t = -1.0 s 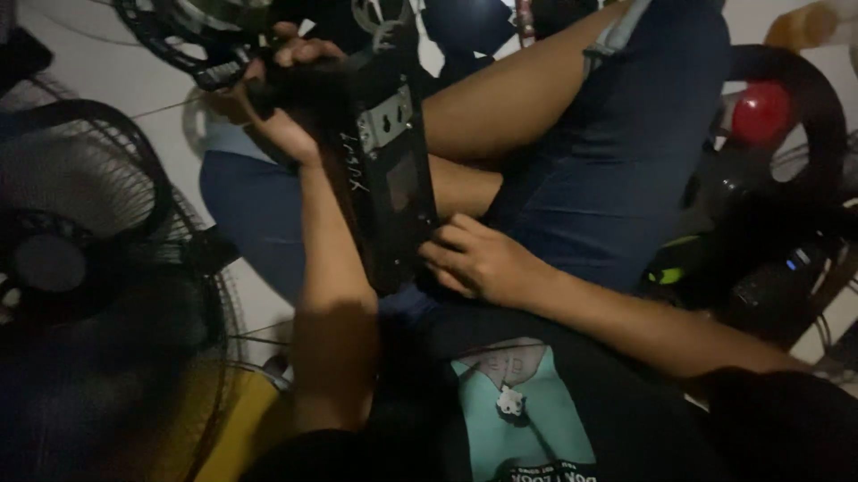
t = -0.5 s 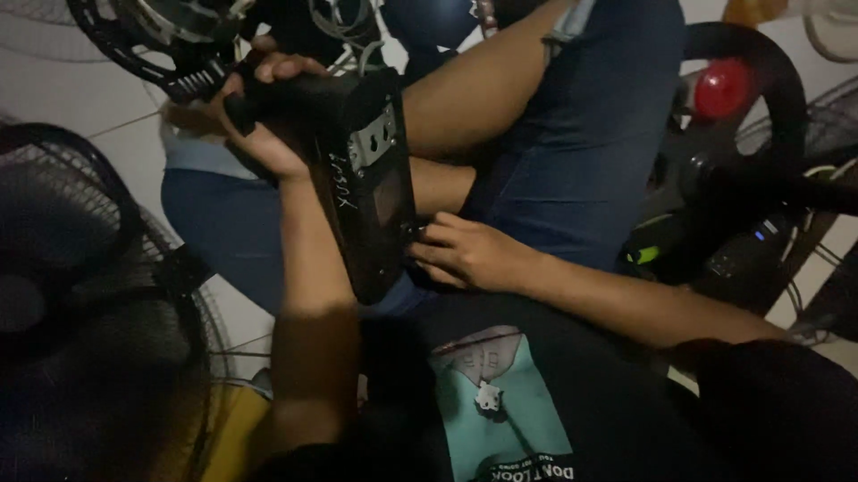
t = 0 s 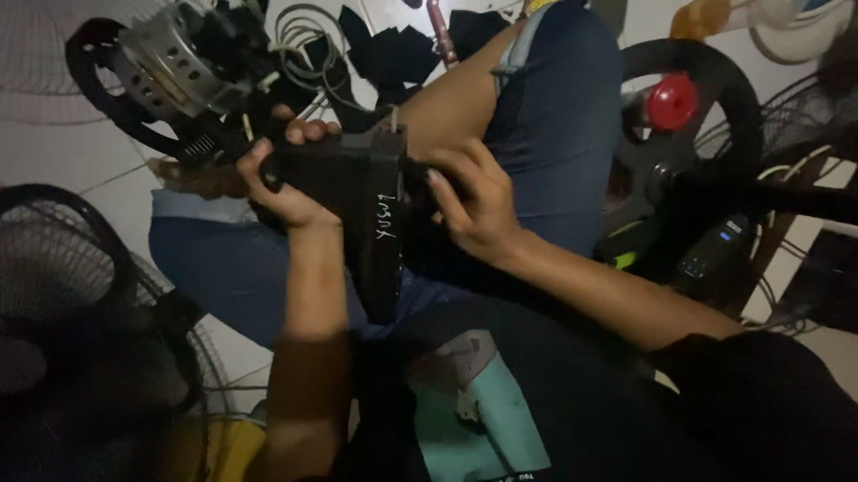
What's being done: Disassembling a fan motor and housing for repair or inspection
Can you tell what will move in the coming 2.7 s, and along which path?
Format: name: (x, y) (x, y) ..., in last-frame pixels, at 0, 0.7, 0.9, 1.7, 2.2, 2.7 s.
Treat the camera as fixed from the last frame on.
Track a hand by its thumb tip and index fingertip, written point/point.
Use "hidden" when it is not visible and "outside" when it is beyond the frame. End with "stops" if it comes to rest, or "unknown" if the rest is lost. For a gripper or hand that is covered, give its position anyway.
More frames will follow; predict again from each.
black fan base housing with attached motor: (359, 201) (341, 192) (352, 195) (353, 200) (351, 196) (358, 199)
small black cloth: (421, 185) (407, 219) (430, 203) (416, 185) (400, 181) (409, 212)
right hand: (427, 178)/(416, 161) (412, 235)/(397, 228) (438, 193)/(420, 181) (416, 177)/(400, 160) (401, 202)/(393, 173) (408, 193)/(389, 185)

